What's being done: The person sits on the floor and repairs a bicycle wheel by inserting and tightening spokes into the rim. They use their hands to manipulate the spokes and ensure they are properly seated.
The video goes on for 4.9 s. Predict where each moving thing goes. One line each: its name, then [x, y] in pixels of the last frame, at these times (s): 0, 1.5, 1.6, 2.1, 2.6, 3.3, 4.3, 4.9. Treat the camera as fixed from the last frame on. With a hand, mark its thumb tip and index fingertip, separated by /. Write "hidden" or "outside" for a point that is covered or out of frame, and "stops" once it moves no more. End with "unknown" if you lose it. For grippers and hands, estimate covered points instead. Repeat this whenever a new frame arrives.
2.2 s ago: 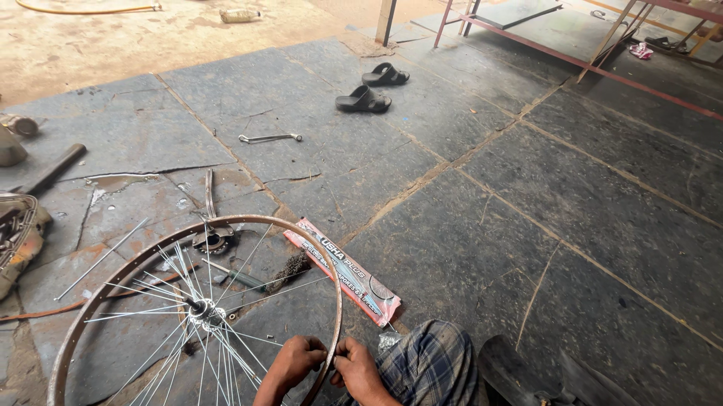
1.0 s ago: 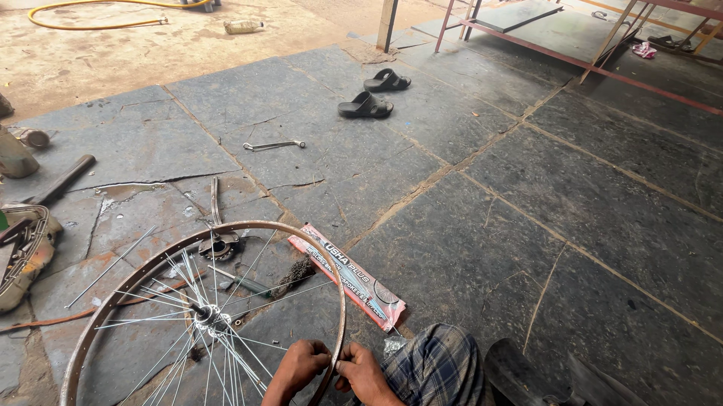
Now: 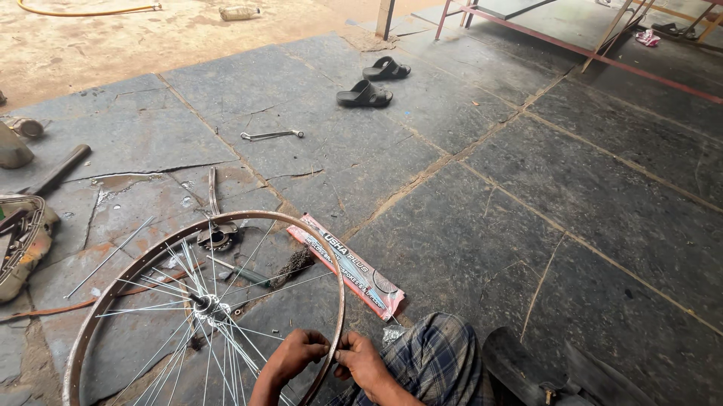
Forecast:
left hand: [326, 350]/[327, 353] [324, 352]/[324, 350] [322, 351]/[324, 348] [324, 350]/[321, 349] [324, 353]/[323, 350] [326, 356]/[324, 355] [326, 352]/[327, 342] [326, 348]/[326, 336]

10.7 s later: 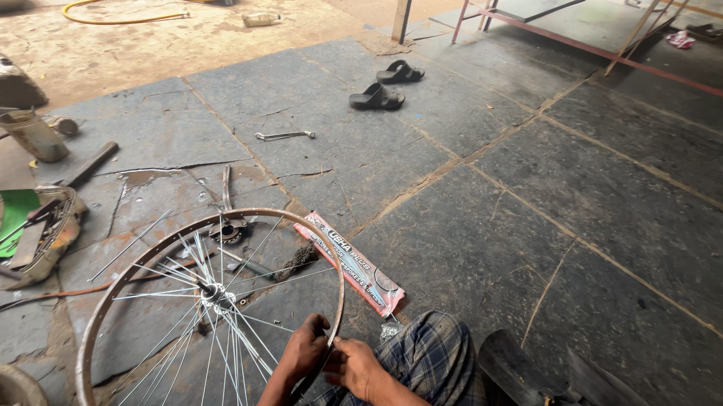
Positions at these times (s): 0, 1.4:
left hand: [320, 339]/[324, 328] [309, 336]/[304, 329]

